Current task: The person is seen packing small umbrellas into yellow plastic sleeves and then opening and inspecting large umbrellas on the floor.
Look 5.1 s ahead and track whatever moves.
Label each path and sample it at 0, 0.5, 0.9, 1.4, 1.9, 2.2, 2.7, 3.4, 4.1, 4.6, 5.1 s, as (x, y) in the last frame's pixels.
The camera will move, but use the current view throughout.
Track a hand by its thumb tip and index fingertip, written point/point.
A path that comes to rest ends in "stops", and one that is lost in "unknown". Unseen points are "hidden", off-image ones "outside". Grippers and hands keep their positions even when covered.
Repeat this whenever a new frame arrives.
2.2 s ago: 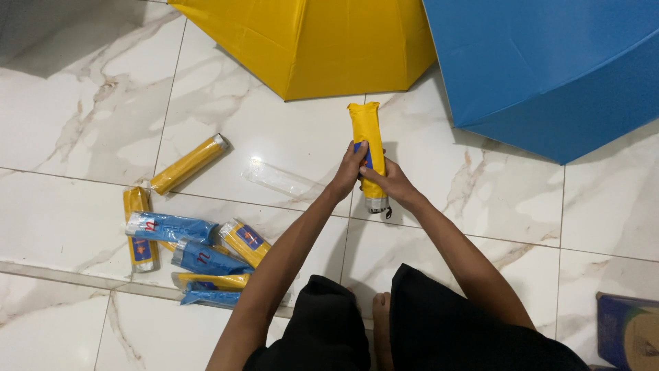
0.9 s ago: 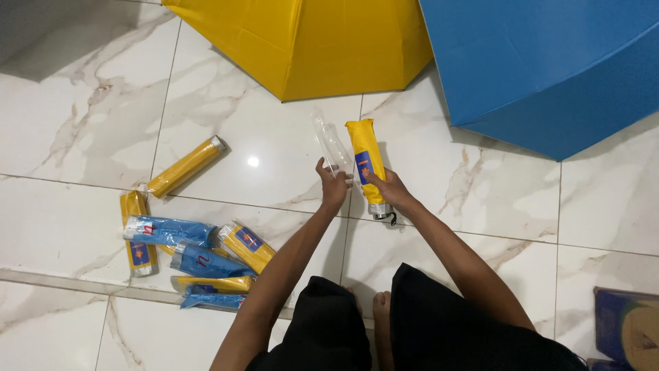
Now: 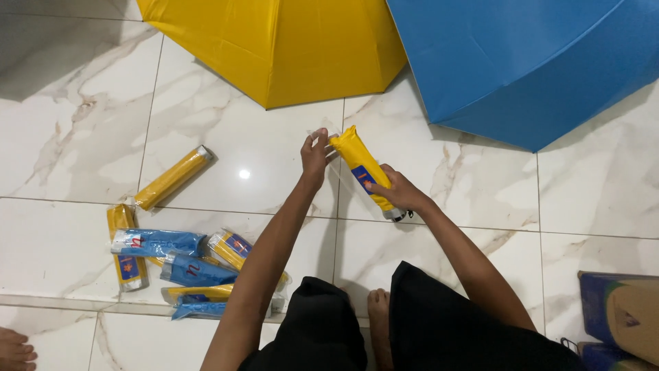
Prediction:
folded yellow umbrella: (367, 172) (388, 148) (389, 141) (397, 138) (392, 139) (392, 139) (396, 141) (407, 138) (385, 139) (349, 150) (303, 178)
clear plastic sleeve: (332, 157) (357, 152) (367, 159) (373, 168) (368, 159) (367, 154) (366, 156) (377, 170) (355, 173) (298, 164) (256, 166)
left hand: (324, 128)/(322, 130) (353, 141)/(348, 135) (366, 146)/(366, 142) (354, 145)/(357, 141) (352, 147)/(356, 146) (350, 146)/(355, 146) (341, 142)/(346, 147) (386, 179)/(390, 172) (358, 184)/(366, 168) (306, 158)/(305, 150) (256, 154)/(257, 149)
right hand: (365, 190)/(369, 185) (381, 157)/(380, 164) (381, 147)/(382, 154) (386, 143)/(384, 151) (383, 145)/(382, 150) (382, 146)/(381, 150) (385, 145)/(385, 150) (395, 142)/(393, 150) (373, 142)/(373, 148) (337, 156)/(339, 162) (296, 186)/(302, 193)

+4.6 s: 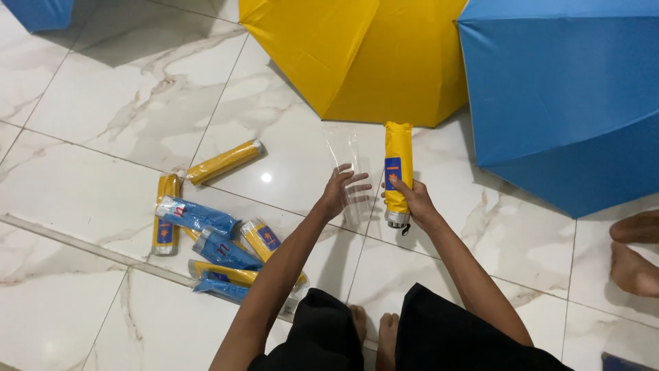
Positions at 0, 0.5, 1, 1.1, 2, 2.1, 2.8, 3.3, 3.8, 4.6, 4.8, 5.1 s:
folded yellow umbrella: (398, 173) (351, 189) (312, 214) (306, 218) (306, 203) (305, 204) (294, 197) (294, 199) (294, 197) (295, 195) (294, 190) (295, 186)
clear plastic sleeve: (348, 175) (311, 167) (254, 158) (247, 158) (232, 152) (229, 151) (210, 135) (214, 127) (232, 128) (241, 126) (249, 131) (254, 134)
left hand: (353, 171)/(351, 164) (308, 157)/(307, 154) (253, 149)/(267, 143) (244, 150)/(254, 145) (221, 149)/(223, 138) (221, 150)/(221, 138) (220, 152)/(221, 131) (219, 154)/(238, 132) (244, 150)/(261, 135) (277, 156)/(271, 149) (286, 156)/(277, 152) (289, 151)/(288, 153)
right hand: (387, 176)/(386, 182) (343, 195)/(345, 202) (313, 228)/(318, 231) (310, 232)/(315, 233) (309, 217)/(316, 218) (307, 217)/(313, 217) (295, 213)/(304, 211) (293, 212)/(299, 212) (292, 204)/(296, 210) (291, 198)/(289, 209) (294, 197)/(294, 202) (297, 190)/(296, 194)

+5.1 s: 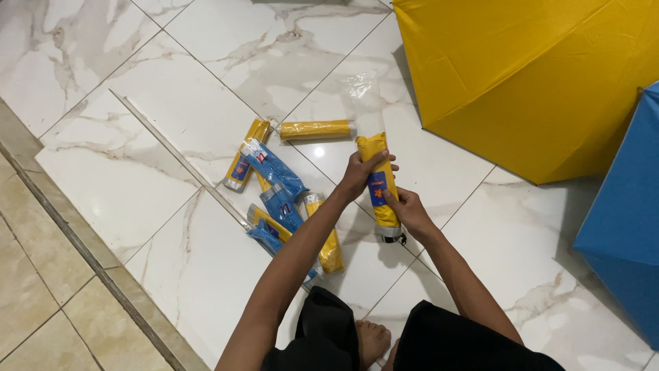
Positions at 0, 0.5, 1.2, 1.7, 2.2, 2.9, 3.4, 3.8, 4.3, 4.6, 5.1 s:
folded yellow umbrella: (381, 184) (375, 179) (365, 169) (361, 161) (361, 161) (367, 162) (367, 162) (370, 153) (370, 155) (371, 156) (374, 164)
clear plastic sleeve: (368, 121) (357, 121) (352, 130) (354, 138) (356, 142) (365, 147) (363, 150) (369, 150) (369, 153) (370, 154) (374, 163)
left hand: (394, 151)/(388, 151) (379, 141)/(381, 148) (374, 141)/(371, 147) (375, 144)/(374, 150) (373, 142)/(373, 151) (381, 147)/(380, 156) (376, 146)/(375, 157) (384, 154)/(382, 162) (388, 162)/(382, 165) (392, 161)/(383, 164) (383, 175)/(372, 175)
right hand: (381, 189)/(376, 191) (375, 200)/(378, 188) (379, 234)/(383, 181) (373, 221)/(381, 184) (373, 213)/(368, 185) (370, 221)/(369, 186) (375, 221)/(377, 193) (377, 200)/(379, 184) (374, 203)/(379, 188) (382, 203)/(386, 179) (382, 189)/(388, 174)

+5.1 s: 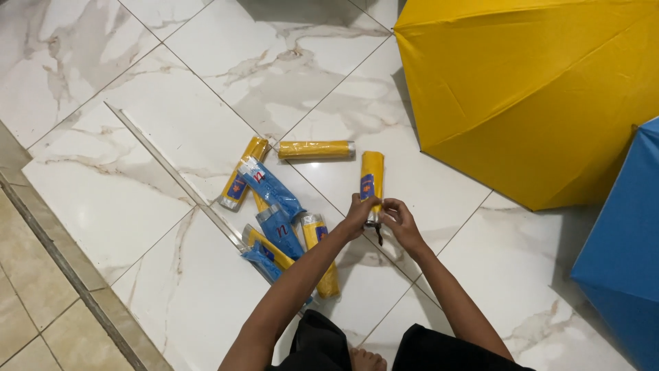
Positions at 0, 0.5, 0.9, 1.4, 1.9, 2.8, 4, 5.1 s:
folded yellow umbrella: (372, 188) (383, 191) (408, 190) (431, 205) (485, 244) outside outside outside
clear plastic sleeve: (372, 187) (383, 190) (408, 190) (431, 205) (485, 244) outside outside outside
left hand: (380, 199)/(368, 197) (389, 208)/(375, 199) (388, 205)/(376, 201) (395, 194)/(379, 196) (448, 205)/(438, 205) outside outside outside
right hand: (380, 214)/(385, 198) (386, 192)/(375, 194) (415, 183)/(402, 184) (469, 201)/(459, 202) (529, 266)/(515, 264) outside outside outside

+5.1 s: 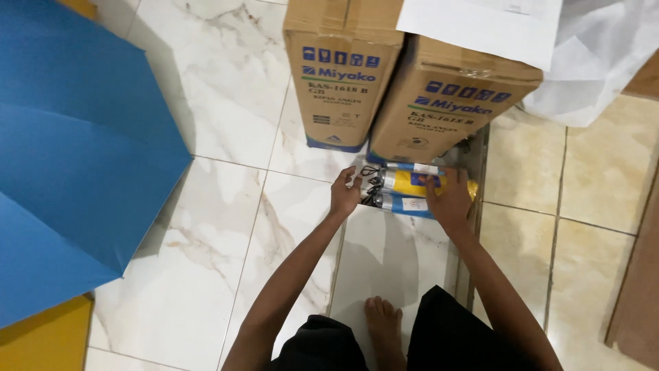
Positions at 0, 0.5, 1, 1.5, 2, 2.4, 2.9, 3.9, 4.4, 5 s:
open golden yellow umbrella: (43, 338) (43, 338) (43, 338) (43, 338) (43, 338) outside outside outside outside outside
left hand: (359, 176)/(355, 168) (240, 212)/(243, 203) (128, 370)/(127, 362) outside outside outside outside outside outside outside
right hand: (429, 179)/(440, 170) (302, 186)/(305, 183) (157, 288)/(158, 280) outside/(110, 349) outside/(105, 367) outside/(117, 353) outside outside outside outside

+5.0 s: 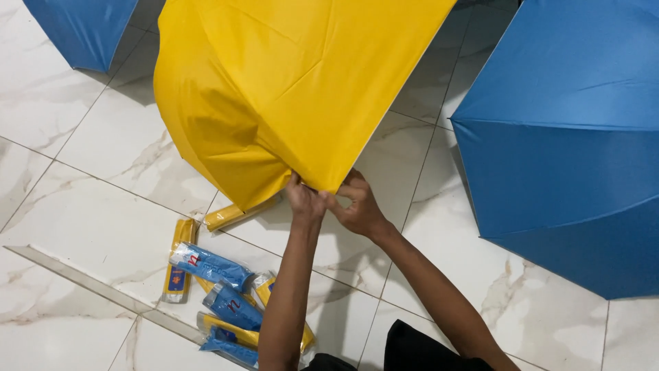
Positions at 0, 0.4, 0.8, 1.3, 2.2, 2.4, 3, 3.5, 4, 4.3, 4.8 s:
open golden yellow umbrella: (288, 80) (242, 82) (216, 93) (165, 130) (116, 163) (184, 149) (172, 164) (108, 165) (100, 149) (109, 146) (125, 133)
open lemon yellow umbrella: (269, 2) (269, 2) (269, 2) (269, 2) (269, 2) (269, 2) (269, 2) outside (334, 2) outside (366, 4)
left hand: (292, 161)/(306, 147) (215, 165)/(226, 146) (169, 186)/(176, 160) (72, 255)/(87, 214) (118, 252)/(94, 226) (207, 249)/(198, 222) (204, 256)/(211, 231) (154, 265)/(164, 236) (140, 243)/(153, 213) (144, 239)/(158, 207) (136, 225)/(151, 191)
right hand: (321, 190)/(315, 190) (352, 161)/(352, 151) (314, 147)/(321, 127) (326, 107)/(298, 89) (287, 95)/(279, 59) (356, 86)/(351, 62) (322, 107)/(310, 91) (267, 61)/(263, 46) (289, 73)/(301, 28) (287, 62)/(285, 37) (294, 108)/(282, 79)

